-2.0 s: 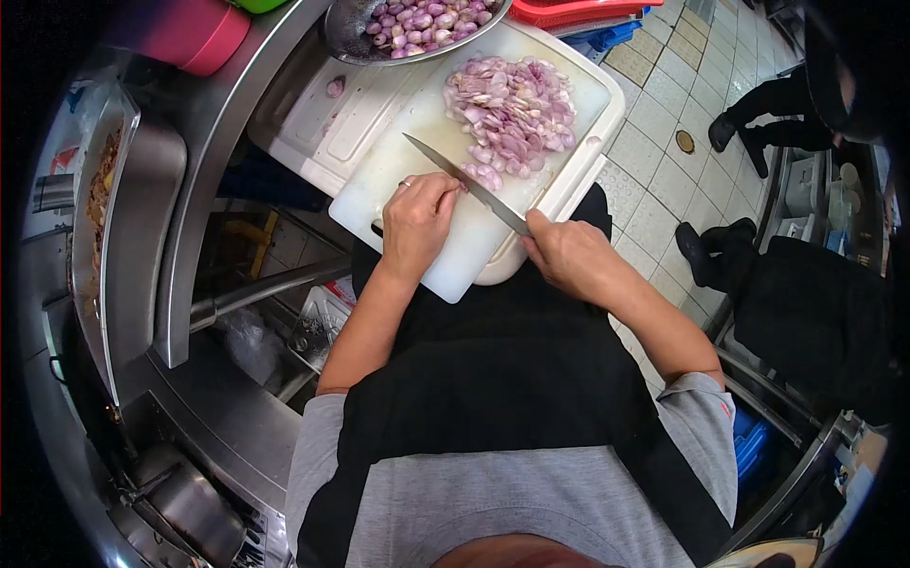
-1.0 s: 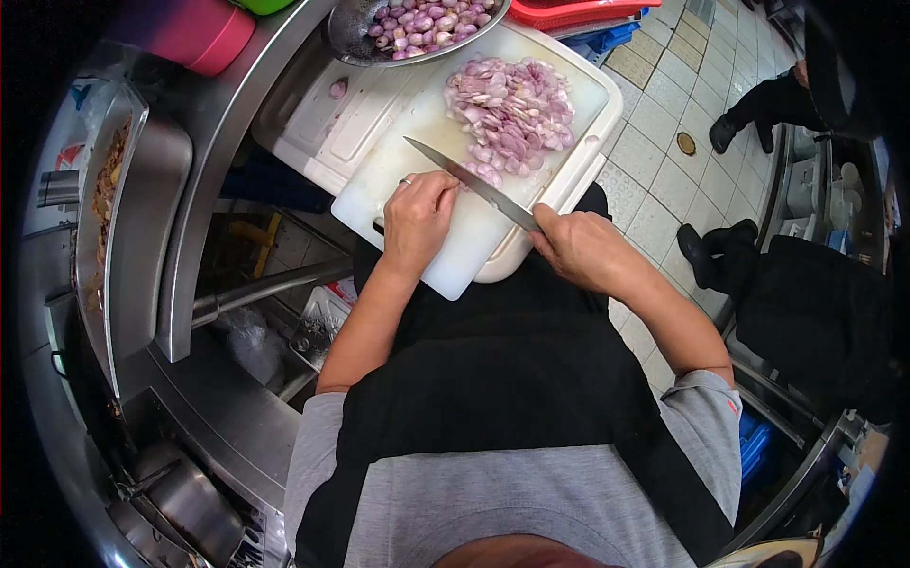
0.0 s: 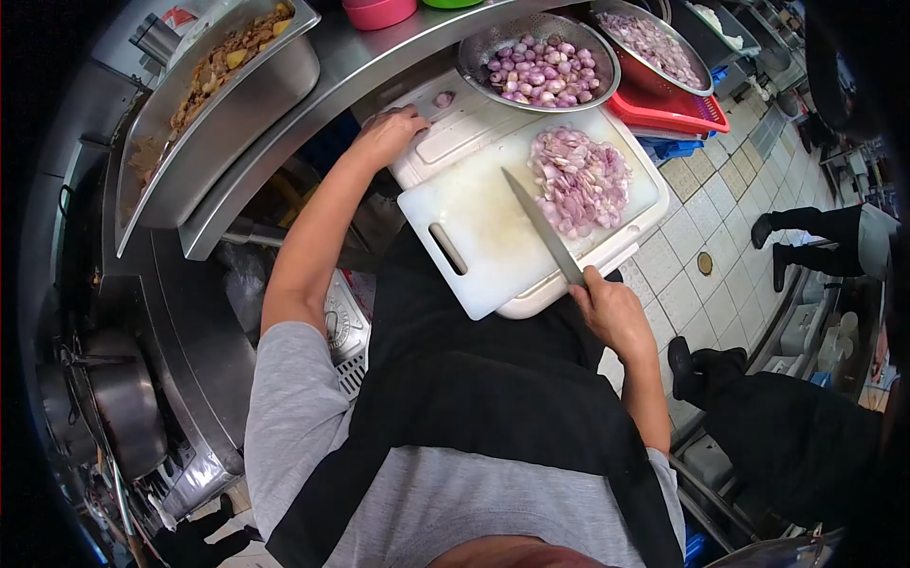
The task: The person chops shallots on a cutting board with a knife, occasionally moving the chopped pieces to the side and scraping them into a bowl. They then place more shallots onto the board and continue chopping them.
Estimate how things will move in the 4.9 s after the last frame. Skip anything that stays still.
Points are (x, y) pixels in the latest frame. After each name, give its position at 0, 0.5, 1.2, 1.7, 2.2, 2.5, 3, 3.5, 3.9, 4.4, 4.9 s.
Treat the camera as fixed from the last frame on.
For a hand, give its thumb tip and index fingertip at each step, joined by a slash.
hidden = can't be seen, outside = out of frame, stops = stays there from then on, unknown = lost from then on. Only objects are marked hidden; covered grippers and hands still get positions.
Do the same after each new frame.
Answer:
kitchen knife with black handle: (552, 244) (557, 236) (556, 233) (548, 239) (547, 239) (552, 251) (548, 248) (542, 240) (535, 229) stops
peeled purple shallot: (444, 99) (444, 99) (460, 133) (475, 163) (513, 221) stops
left hand: (413, 133)/(425, 124) (416, 133)/(417, 129) (466, 124)/(468, 114) (480, 166)/(476, 152) (505, 222)/(511, 211) stops
right hand: (573, 290)/(590, 288) (573, 286)/(590, 287) (572, 284)/(590, 285) (569, 289)/(587, 287) (567, 288)/(585, 283) (578, 298)/(594, 298) (572, 295)/(589, 292) (570, 288)/(584, 284) (558, 273)/(575, 269) stops

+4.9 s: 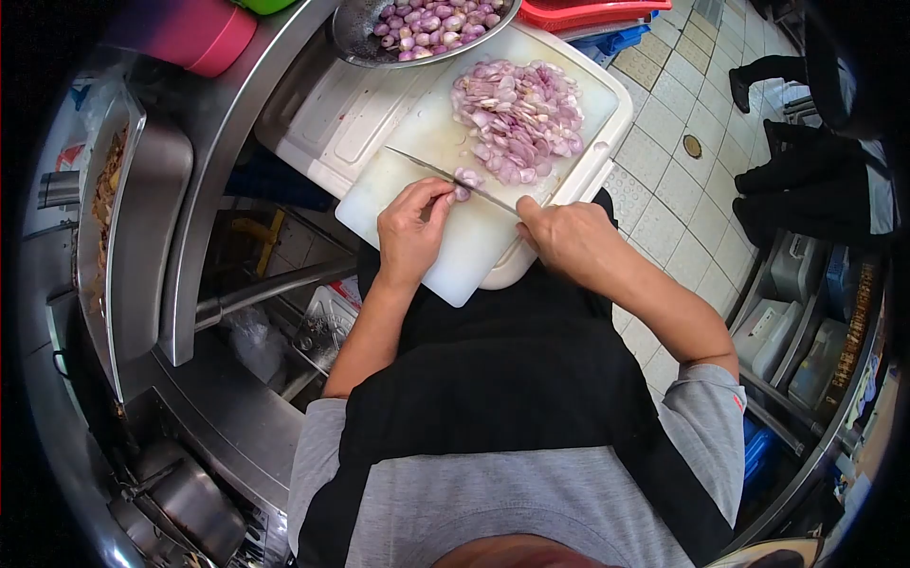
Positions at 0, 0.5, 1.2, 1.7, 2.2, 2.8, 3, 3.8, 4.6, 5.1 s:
kitchen knife with black handle: (479, 193) (479, 195) (489, 205) (489, 205) (483, 187) (483, 192) (500, 204) (485, 192) (508, 185) (516, 204)
peeled purple shallot: (461, 193) (460, 193) (459, 194) (458, 194) (468, 193) (471, 198) (471, 197) (469, 197) (477, 189) (482, 184)
left hand: (448, 197)/(448, 187) (447, 199)/(447, 188) (448, 198)/(447, 192) (447, 198)/(446, 192) (457, 202)/(459, 187) (460, 204)/(463, 194) (460, 204)/(462, 193) (460, 210)/(462, 198) (479, 193)/(488, 179) (472, 199)/(477, 189)
right hand: (522, 230)/(538, 219) (521, 231)/(538, 221) (536, 248)/(554, 236) (538, 244)/(554, 235) (522, 222)/(538, 211) (529, 229)/(544, 220) (546, 246)/(565, 237) (522, 226)/(537, 215) (545, 228)/(560, 219) (564, 248)/(577, 240)

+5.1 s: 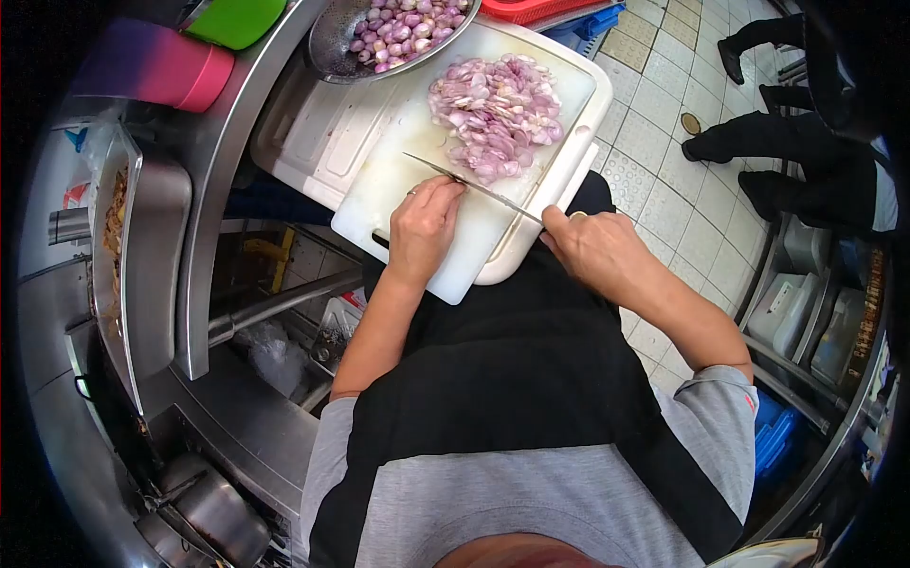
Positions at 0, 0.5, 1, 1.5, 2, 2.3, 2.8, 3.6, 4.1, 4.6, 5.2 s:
kitchen knife with black handle: (496, 197) (487, 194) (485, 192) (489, 194) (482, 196) (482, 173) (573, 148) (698, 119) (654, 15) outside outside
white cutting board: (462, 162) (462, 162) (462, 162) (462, 162) (462, 162) (462, 162) (461, 158) (512, 181) (484, 27) outside outside
pile of sliced shallots: (495, 114) (495, 114) (495, 114) (495, 114) (495, 114) (495, 114) (495, 114) (568, 138) outside outside outside
left hand: (456, 197)/(459, 187) (455, 197)/(458, 189) (455, 199)/(457, 191) (457, 198)/(456, 192) (456, 198)/(456, 194) (425, 204)/(423, 188) (398, 264)/(399, 252) (436, 280)/(446, 257) (432, 78)/(431, 65) outside outside
right hand: (549, 236)/(563, 226) (549, 232)/(556, 226) (534, 233)/(551, 221) (535, 234)/(554, 221) (523, 234)/(541, 224) (528, 209)/(545, 199) (598, 214)/(610, 199) (707, 191)/(717, 176) (706, 73)/(696, 41) outside outside

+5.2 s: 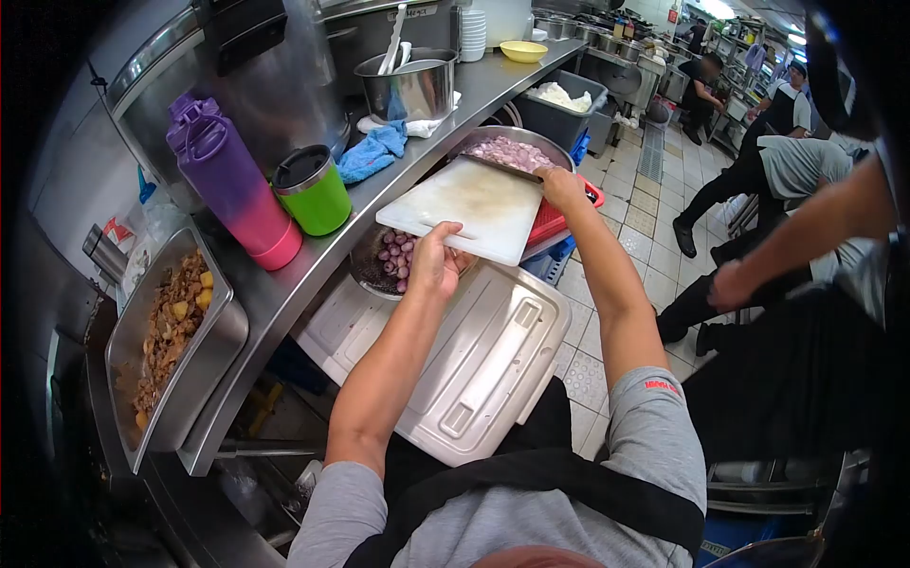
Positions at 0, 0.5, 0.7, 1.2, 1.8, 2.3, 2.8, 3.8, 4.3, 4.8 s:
kitchen knife with black handle: (519, 172) (512, 165) (515, 172) (530, 202) (546, 193) (542, 219) (524, 232) (517, 269) stops
white cutting board: (469, 206) (442, 237) (439, 261) (446, 376) (466, 374) (482, 372) (481, 371) (472, 377) stops
handful of peeled shallots: hidden hidden hidden hidden hidden hidden hidden hidden (376, 305) (379, 339)
left hand: (456, 224)/(456, 220) (421, 285)/(423, 276) (403, 326)/(401, 310) (348, 440)/(362, 458) (382, 413)/(390, 429) (376, 403)/(371, 401) (395, 396)/(393, 391) (437, 272)/(439, 249) (400, 262)/(402, 264) (386, 339)/(385, 331)
right hand: (544, 184)/(535, 172) (529, 175)/(526, 165) (526, 182)/(530, 176) (545, 212)/(541, 206) (558, 212)/(561, 201) (565, 250)/(558, 230) (542, 255)/(539, 237) (521, 304)/(532, 275) (521, 303)/(531, 275) unknown

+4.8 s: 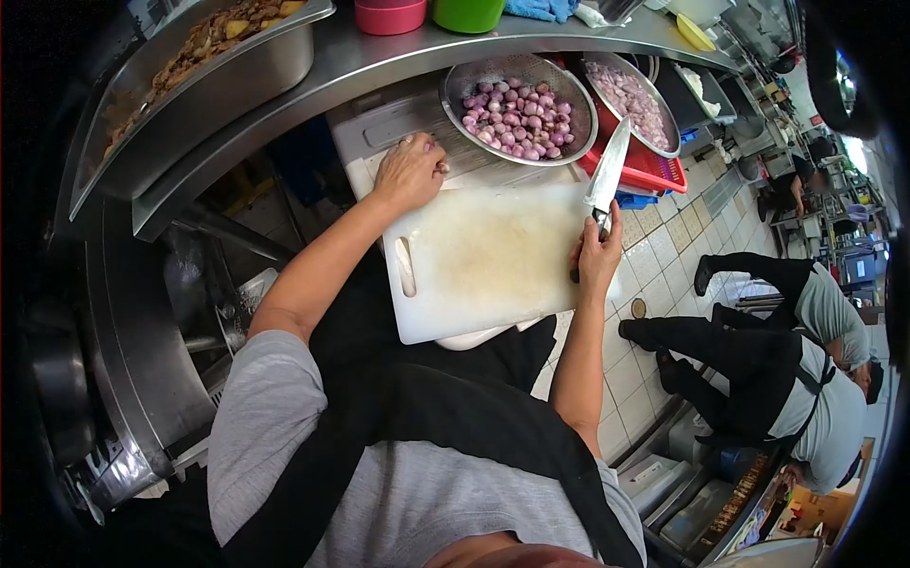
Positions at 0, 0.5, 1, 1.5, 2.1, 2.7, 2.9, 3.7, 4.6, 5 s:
handful of peeled shallots: hidden hidden (522, 132) (480, 114) (424, 141) hidden hidden (403, 135) stops
handful of peeled shallots: hidden hidden hidden hidden hidden hidden hidden (511, 142) (483, 138) (423, 169)
left hand: (436, 172)/(439, 163) (507, 144)/(516, 123) (512, 152)/(530, 130) (513, 114)/(521, 110) (422, 154)/(436, 137) (509, 132)/(509, 100) (504, 159)/(513, 110) (499, 168)/(497, 149) (507, 136)/(512, 127) (421, 175)/(429, 164)

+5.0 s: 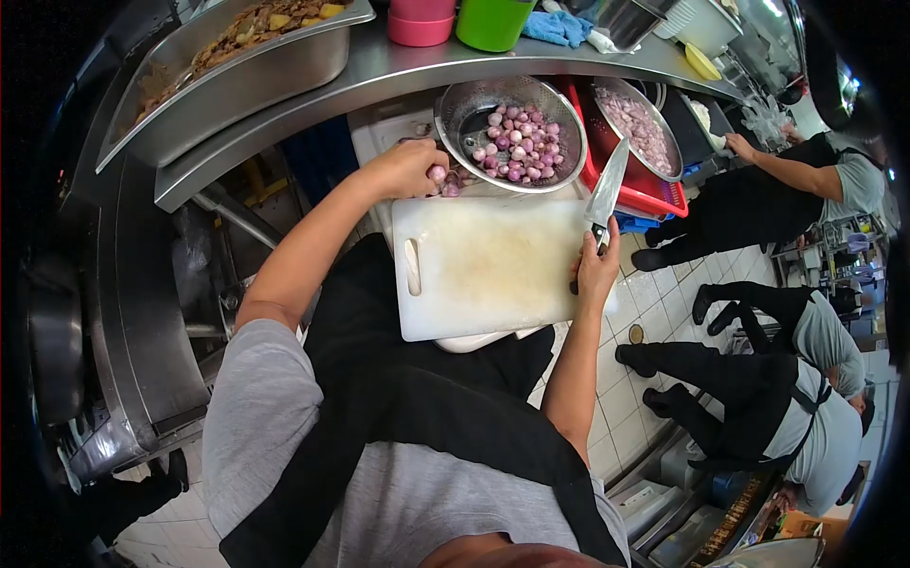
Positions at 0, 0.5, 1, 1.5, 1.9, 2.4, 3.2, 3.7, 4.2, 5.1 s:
kitchen knife with black handle: (603, 203) (603, 204) (601, 203) (601, 203) (602, 201) (602, 202) (605, 204) (547, 264) (533, 285) (522, 266)
metal colander of whole shallots: (510, 133) (510, 133) (510, 133) (508, 130) (529, 113) (523, 105) stops
small peeled shallot: hidden hidden hidden hidden hidden hidden hidden (497, 260) (512, 271) (514, 270)
left hand: (433, 181)/(442, 172) (444, 182)/(454, 169) (456, 190)/(454, 177) (490, 177)/(500, 168) (526, 149)/(531, 146) (485, 130)/(496, 120) (465, 180)/(468, 182) (496, 263)/(497, 253) (503, 271)/(513, 267) (507, 273)/(512, 269)
right hand: (587, 235)/(609, 218) (587, 235)/(609, 218) (587, 234)/(608, 217) (586, 234)/(609, 218) (587, 234)/(610, 217) (588, 234)/(609, 218) (589, 234)/(609, 223) (548, 310)/(562, 284) (549, 351)/(552, 299) (539, 339)/(544, 287)

